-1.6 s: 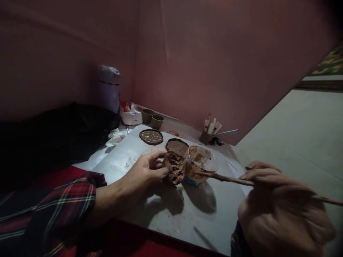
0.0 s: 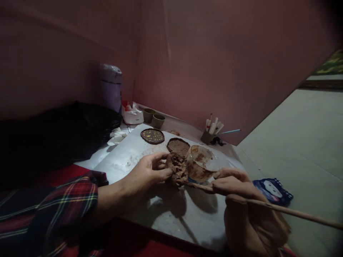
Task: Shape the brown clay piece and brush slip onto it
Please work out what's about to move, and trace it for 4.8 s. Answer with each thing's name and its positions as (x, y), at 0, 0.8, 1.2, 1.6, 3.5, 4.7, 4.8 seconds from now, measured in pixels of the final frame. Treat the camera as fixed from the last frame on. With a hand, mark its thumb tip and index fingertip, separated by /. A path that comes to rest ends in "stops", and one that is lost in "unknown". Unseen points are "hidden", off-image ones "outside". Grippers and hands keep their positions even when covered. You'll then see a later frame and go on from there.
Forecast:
long wooden brush: (260, 203) (274, 175) (260, 191) (258, 201) hidden (258, 190) (254, 197)
left hand: (179, 170)/(180, 157) (180, 171)/(184, 159) (181, 177)/(186, 157) stops
right hand: (225, 193)/(216, 193) (266, 163)/(250, 164) (251, 181)/(232, 183) (228, 188)/(215, 190) unknown

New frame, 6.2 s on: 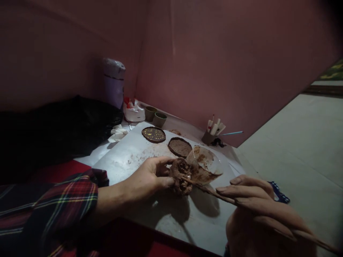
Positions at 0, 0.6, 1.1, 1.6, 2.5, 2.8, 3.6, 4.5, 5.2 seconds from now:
long wooden brush: (257, 213) (256, 220) (275, 179) (280, 173) (258, 195) (257, 197) (267, 190) (268, 164) (271, 178)
right hand: (248, 204)/(238, 204) (227, 204)/(211, 200) (232, 170)/(229, 166) (267, 161)/(255, 163) (238, 186)/(226, 184) (245, 187)/(231, 186) (289, 182)/(251, 185) (226, 157)/(222, 158) (257, 169)/(243, 168)

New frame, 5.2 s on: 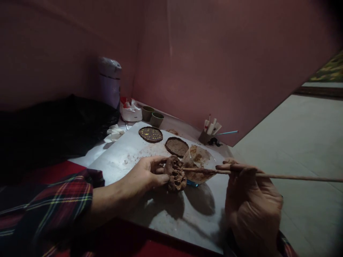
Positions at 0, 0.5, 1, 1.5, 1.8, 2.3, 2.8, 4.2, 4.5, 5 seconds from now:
long wooden brush: (263, 175) (256, 180) (258, 189) (272, 170) (263, 161) (259, 168) (261, 180) (247, 165) (259, 170) (262, 202)
right hand: (249, 166)/(236, 166) (222, 172)/(213, 172) (228, 178)/(225, 178) (216, 163)/(215, 167) (225, 157)/(219, 162) (251, 157)/(248, 161) (230, 169)/(224, 173) (244, 153)/(239, 160) (252, 161)/(242, 163) (234, 185)/(222, 183)

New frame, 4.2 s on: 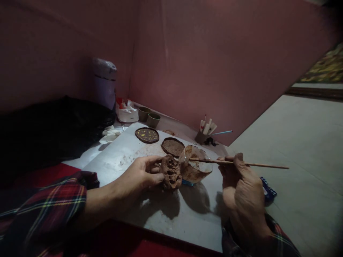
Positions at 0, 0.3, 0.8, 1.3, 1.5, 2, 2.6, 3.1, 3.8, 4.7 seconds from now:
long wooden brush: (239, 163) (249, 168) (250, 198) (263, 168) (255, 160) (249, 165) (250, 186) (245, 186) (247, 185) hidden
right hand: (236, 152)/(232, 159) (243, 160)/(234, 162) (225, 183)/(214, 182) (214, 161)/(214, 164) (216, 160)/(212, 163) (243, 154)/(238, 158) (221, 175)/(214, 181) (232, 174)/(223, 178) (220, 175)/(212, 181) unknown

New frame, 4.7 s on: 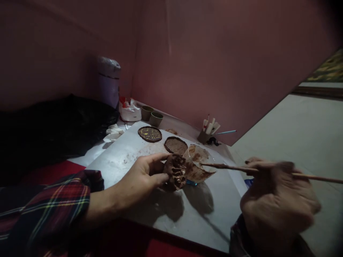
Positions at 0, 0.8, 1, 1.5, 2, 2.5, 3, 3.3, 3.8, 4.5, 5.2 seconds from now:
brown clay lump: (176, 172) (175, 170) (176, 171) (178, 176) (178, 176) (178, 179) (179, 178) (179, 178) (179, 179) (178, 177) (174, 170)
long wooden brush: hidden (255, 164) (260, 166) (264, 172) (264, 182) (264, 184) (277, 169) (256, 161) (252, 169) (257, 173) (221, 147)
left hand: (178, 178)/(182, 159) (179, 175)/(180, 156) (180, 178)/(182, 159) (182, 179)/(188, 163) (183, 180)/(188, 162) (181, 184)/(186, 164) (185, 182)/(189, 165) (182, 181)/(187, 163) (184, 182)/(190, 165) (182, 182)/(187, 163) (179, 178)/(182, 156)

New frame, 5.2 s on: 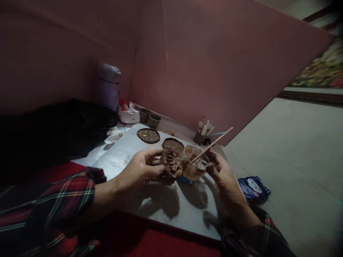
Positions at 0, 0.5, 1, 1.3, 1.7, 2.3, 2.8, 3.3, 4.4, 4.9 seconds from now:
brown clay lump: (171, 165) (169, 161) (175, 171) (175, 172) (178, 182) (176, 176) (174, 179) (176, 173) (174, 180) (174, 173)
clear plastic cup of slip: (193, 163) (200, 161) (198, 158) stops
left hand: (175, 171)/(177, 153) (171, 163)/(174, 149) (171, 181)/(180, 157) (177, 180)/(180, 158) (179, 183)/(182, 167) (182, 190)/(182, 161) (180, 180)/(178, 179) (180, 173)/(179, 158) (176, 168)/(175, 170) (177, 163)/(178, 165)
right hand: (205, 162)/(203, 149) (193, 161)/(208, 148) (177, 192)/(190, 160) (170, 191)/(182, 155) (173, 196)/(185, 171) (181, 181)/(183, 167) (178, 181)/(180, 176) (180, 180)/(185, 166) (181, 182)/(182, 170) (182, 178)/(185, 164)

